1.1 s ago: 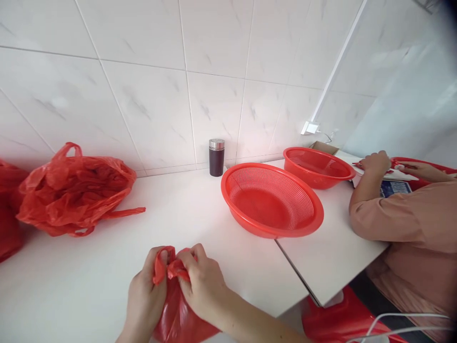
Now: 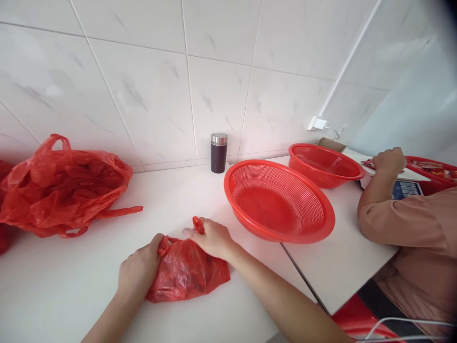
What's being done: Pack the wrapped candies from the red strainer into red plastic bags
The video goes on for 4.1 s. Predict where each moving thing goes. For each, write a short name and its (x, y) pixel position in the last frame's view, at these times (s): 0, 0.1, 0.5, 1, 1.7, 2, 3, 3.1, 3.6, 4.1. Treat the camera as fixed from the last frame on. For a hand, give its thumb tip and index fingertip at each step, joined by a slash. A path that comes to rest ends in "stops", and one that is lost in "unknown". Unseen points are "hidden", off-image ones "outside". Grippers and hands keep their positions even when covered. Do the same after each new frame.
red plastic bag: (186, 272) (182, 274) (185, 277) (187, 282) (177, 259) (195, 242) (179, 269) (179, 271) (36, 271) hidden
left hand: (157, 251)/(161, 252) (158, 250)/(160, 254) (172, 240)/(175, 248) (179, 243)/(176, 259) (152, 228)/(152, 239) (109, 229)/(111, 230) (172, 234)/(176, 232) (168, 238)/(177, 232) (77, 220)/(92, 210) unknown
right hand: (185, 238)/(193, 234) (177, 255)/(189, 238) (180, 253)/(187, 242) (186, 240)/(184, 238) (210, 208)/(213, 228) (221, 207)/(219, 228) (189, 248)/(190, 233) (192, 241)/(193, 233) (206, 221)/(207, 221) (196, 232)/(198, 235)

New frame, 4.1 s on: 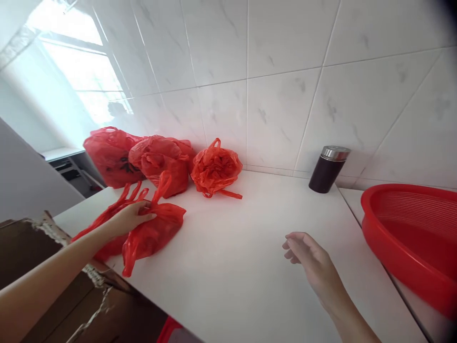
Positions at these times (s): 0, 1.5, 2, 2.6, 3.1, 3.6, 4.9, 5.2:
red plastic bag: hidden hidden (276, 221) (296, 224) (302, 213) (265, 220) (284, 266) (294, 285)
crumpled red plastic bag: hidden hidden (265, 233) (262, 203) (241, 189) stops
right hand: (290, 237)/(287, 241) (276, 248)/(275, 256) (283, 234)/(281, 223) (317, 230)/(315, 237) (334, 231)/(321, 237) (300, 247)/(304, 260) (333, 319)/(312, 312) (340, 326)/(311, 287)

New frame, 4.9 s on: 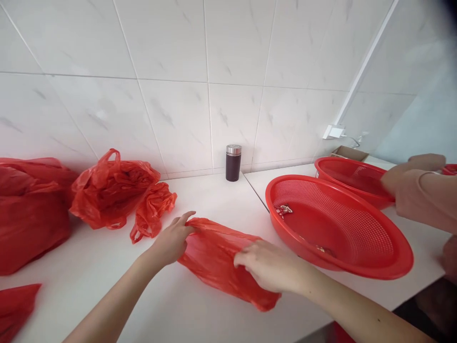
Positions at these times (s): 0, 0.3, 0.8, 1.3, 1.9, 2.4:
red plastic bag: (218, 259) (226, 271) (247, 277) (241, 273) (233, 266) (233, 263)
pair of red-and-white wrapped candies: (283, 211) (283, 211) (274, 206) (270, 174) (239, 256) (239, 256)
handful of red-and-gold wrapped candies: (320, 249) (320, 249) (320, 249) (320, 249) (303, 230) (296, 222)
left hand: (177, 239)/(197, 232) (193, 265)/(213, 244) (198, 275)/(205, 246) unknown
right hand: (254, 275)/(242, 282) (256, 278)/(237, 263) (273, 220)/(271, 207) (266, 183)/(263, 179) (260, 194)/(254, 192) (274, 207)/(274, 205)

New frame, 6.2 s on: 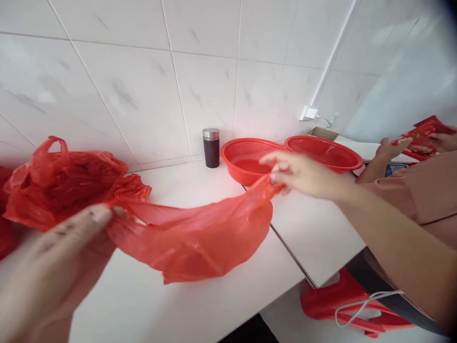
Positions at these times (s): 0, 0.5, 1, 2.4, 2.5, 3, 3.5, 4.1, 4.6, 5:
red plastic bag: (200, 240) (186, 219) (174, 221) (177, 238) (178, 229) (186, 220) (195, 215) (195, 220) (194, 219) (197, 215)
right hand: (270, 183)/(257, 172) (249, 142)/(239, 129) (222, 132)/(212, 119) (200, 184)/(208, 192) (214, 186)/(219, 194) (201, 203)/(202, 197) (216, 196)/(215, 193) (206, 203)/(207, 197) (206, 197)/(209, 196) (218, 193)/(217, 191)

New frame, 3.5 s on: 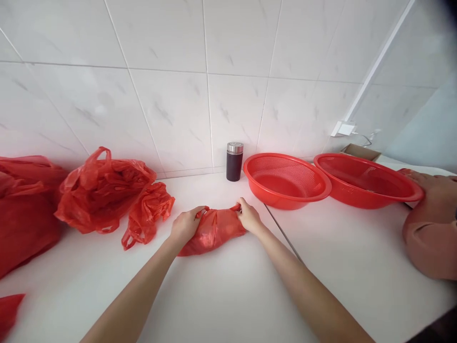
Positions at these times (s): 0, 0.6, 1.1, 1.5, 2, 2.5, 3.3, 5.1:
red plastic bag: (214, 231) (214, 236) (214, 237) (217, 232) (216, 242) (217, 238) (216, 230) outside
left hand: (199, 215)/(207, 209) (198, 221)/(208, 210) (205, 217)/(206, 200) (203, 216)/(198, 196) (213, 218)/(211, 229) unknown
right hand: (237, 213)/(237, 209) (227, 220)/(228, 212) (228, 214)/(231, 213) (240, 210)/(239, 208) (224, 221)/(229, 221) (233, 208)/(235, 212) (245, 201)/(245, 202) (241, 206)/(242, 204)

